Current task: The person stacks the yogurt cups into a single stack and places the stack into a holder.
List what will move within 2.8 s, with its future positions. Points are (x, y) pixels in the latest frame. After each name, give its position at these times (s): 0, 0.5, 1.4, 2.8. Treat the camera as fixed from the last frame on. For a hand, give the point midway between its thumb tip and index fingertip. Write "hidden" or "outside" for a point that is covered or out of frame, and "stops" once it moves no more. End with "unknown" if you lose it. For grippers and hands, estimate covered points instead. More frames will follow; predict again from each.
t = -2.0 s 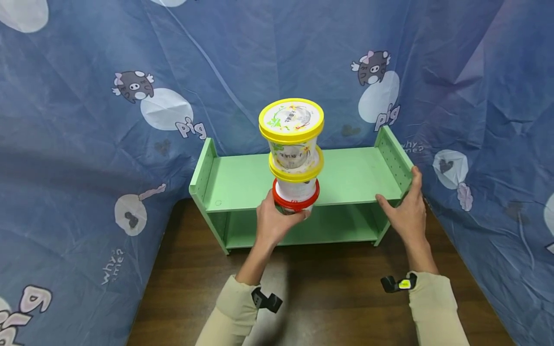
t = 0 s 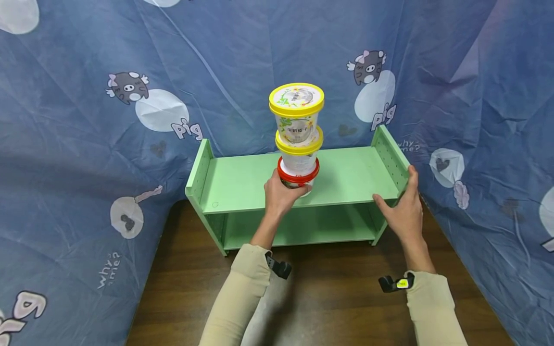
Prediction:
left hand: (297, 176) (297, 176) (293, 176) (264, 205)

